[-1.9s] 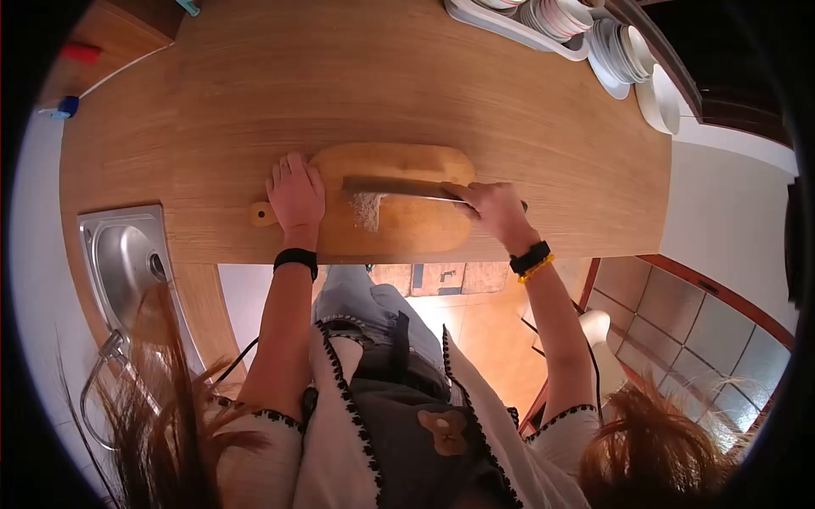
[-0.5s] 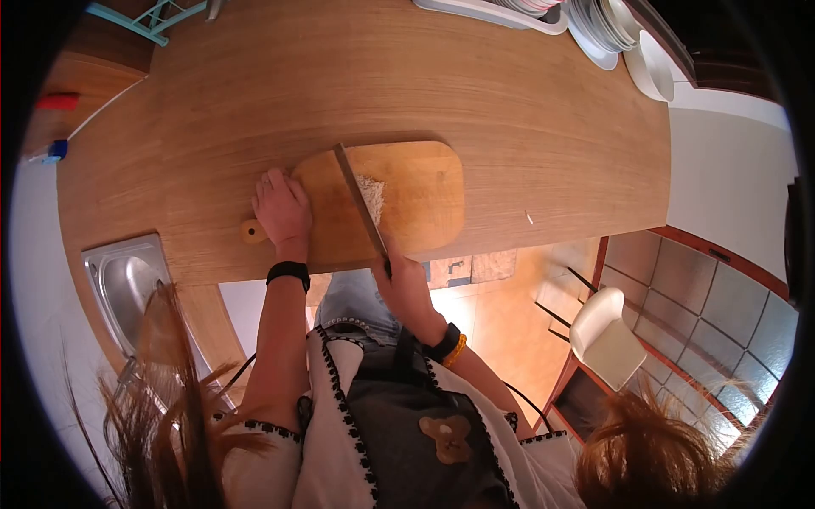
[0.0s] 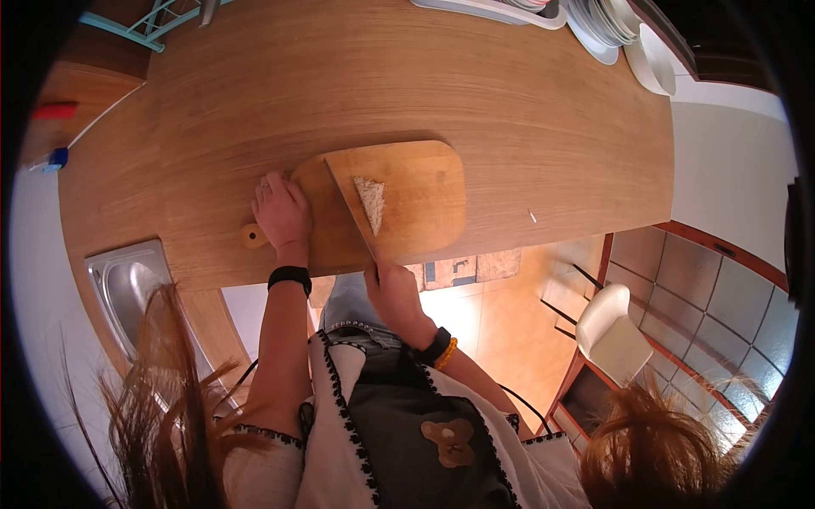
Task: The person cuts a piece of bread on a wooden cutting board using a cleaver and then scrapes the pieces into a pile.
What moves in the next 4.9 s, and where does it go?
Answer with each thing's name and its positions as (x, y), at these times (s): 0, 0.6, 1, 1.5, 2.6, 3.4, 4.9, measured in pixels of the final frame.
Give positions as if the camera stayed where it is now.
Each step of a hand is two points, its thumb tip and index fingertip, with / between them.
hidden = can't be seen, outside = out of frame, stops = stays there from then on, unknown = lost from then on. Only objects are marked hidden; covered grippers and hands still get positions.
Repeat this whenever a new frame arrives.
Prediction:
steel cleaver with black handle: (357, 216) (395, 193) (402, 152) (419, 177) (401, 197) (386, 204) (446, 219)
wedge-shaped clump of bread pieces: (371, 201) (371, 201) (371, 201) (384, 200) stops
right hand: (369, 269)/(368, 236) (430, 219)/(436, 211) (438, 158)/(439, 146) (459, 184)/(454, 174) (400, 244)/(407, 222) (393, 250)/(396, 233) (434, 260)/(433, 257)

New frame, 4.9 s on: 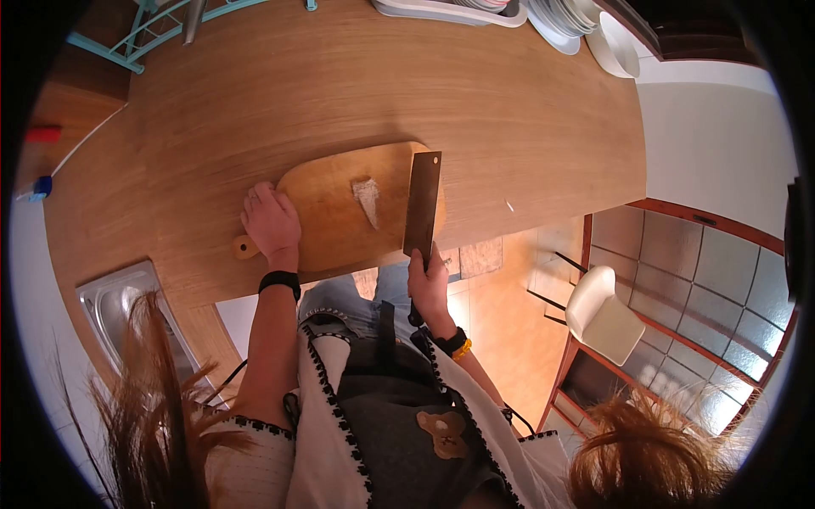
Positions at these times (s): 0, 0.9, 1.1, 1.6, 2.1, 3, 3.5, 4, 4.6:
steel cleaver with black handle: (422, 213) (414, 222) (398, 252) (434, 194) (429, 200) (407, 172) (388, 167) (412, 148) (342, 217)
right hand: (414, 252)/(413, 250) (423, 251)/(426, 244) (448, 256)/(433, 240) (418, 238)/(413, 244) (411, 240)/(429, 215) (417, 222)/(422, 198) (419, 173)/(424, 165) (430, 187)/(432, 182) (357, 265)/(359, 244)

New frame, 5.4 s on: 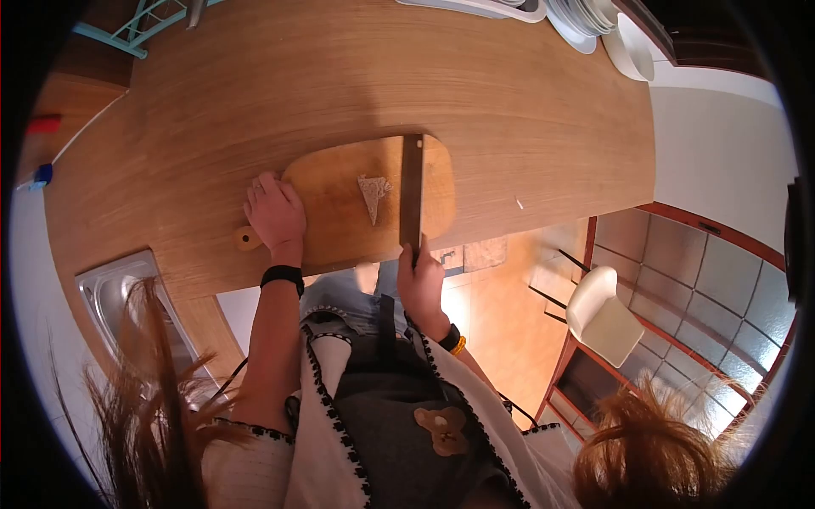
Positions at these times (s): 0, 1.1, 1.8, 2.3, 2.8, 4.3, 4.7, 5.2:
steel cleaver with black handle: (411, 200) (392, 193) (400, 195) (410, 162) (402, 169) (365, 211) (375, 199) (403, 157)
right hand: (407, 248)/(414, 226) (386, 241)/(393, 225) (393, 240)/(401, 222) (439, 168)/(454, 164) (433, 165)/(452, 162) (377, 256)/(380, 241) (380, 246)/(384, 237) (444, 158)/(442, 149)

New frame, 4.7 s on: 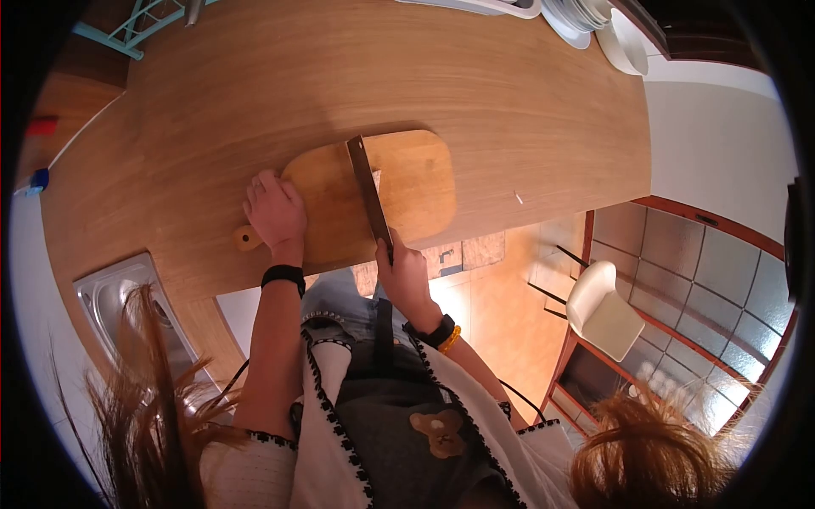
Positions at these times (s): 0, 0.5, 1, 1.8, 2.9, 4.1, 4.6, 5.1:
steel cleaver with black handle: (372, 197) (399, 154) (393, 182) (427, 196) (357, 212) (423, 226) (380, 215) (384, 209)
wedge-shaped clump of bread pieces: (377, 182) (370, 189) (372, 206) (367, 193) stops
right hand: (378, 244)/(382, 235) (440, 155)/(438, 146) (435, 180)/(433, 168) (420, 241)/(420, 238) (373, 260)/(374, 240) (446, 259)/(438, 297) (404, 247)/(405, 284) (404, 240)/(407, 276)

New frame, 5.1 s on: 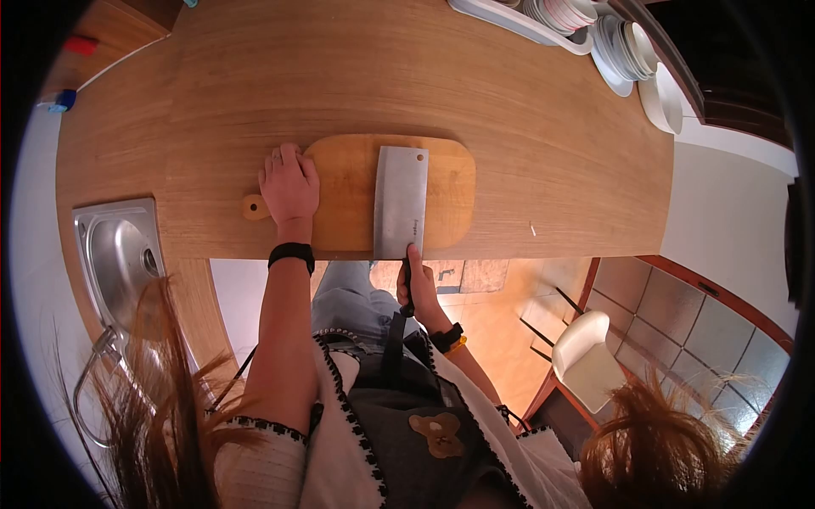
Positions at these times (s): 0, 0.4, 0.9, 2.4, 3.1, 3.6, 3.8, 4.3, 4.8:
steel cleaver with black handle: (400, 210) (396, 211) (468, 230) (364, 208) (386, 201) (382, 201) (453, 141) (419, 157) (422, 171)
right hand: (414, 246)/(408, 282) (411, 247)/(405, 282) (463, 274)/(450, 304) (372, 272)/(376, 276) (393, 264)/(397, 270) (410, 281)/(415, 275) (476, 211)/(484, 217) (465, 167)/(490, 166) (473, 177)/(496, 174)

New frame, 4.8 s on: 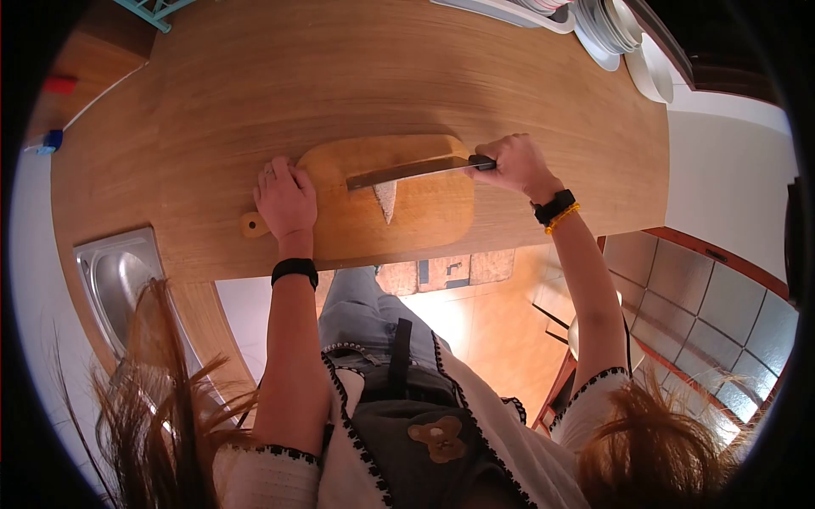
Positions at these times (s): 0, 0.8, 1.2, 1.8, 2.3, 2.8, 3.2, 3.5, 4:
steel cleaver with black handle: (415, 171) (424, 195) (409, 195) (367, 213) (381, 211) (386, 203) (390, 200) stops
right hand: (467, 172)/(491, 166) (406, 258)/(406, 269) (390, 261)/(392, 269) (380, 274)/(387, 275) (394, 276)/(405, 279) (398, 274)/(396, 270) (402, 267)/(401, 280) (402, 266)/(401, 279) (398, 266)/(395, 271)

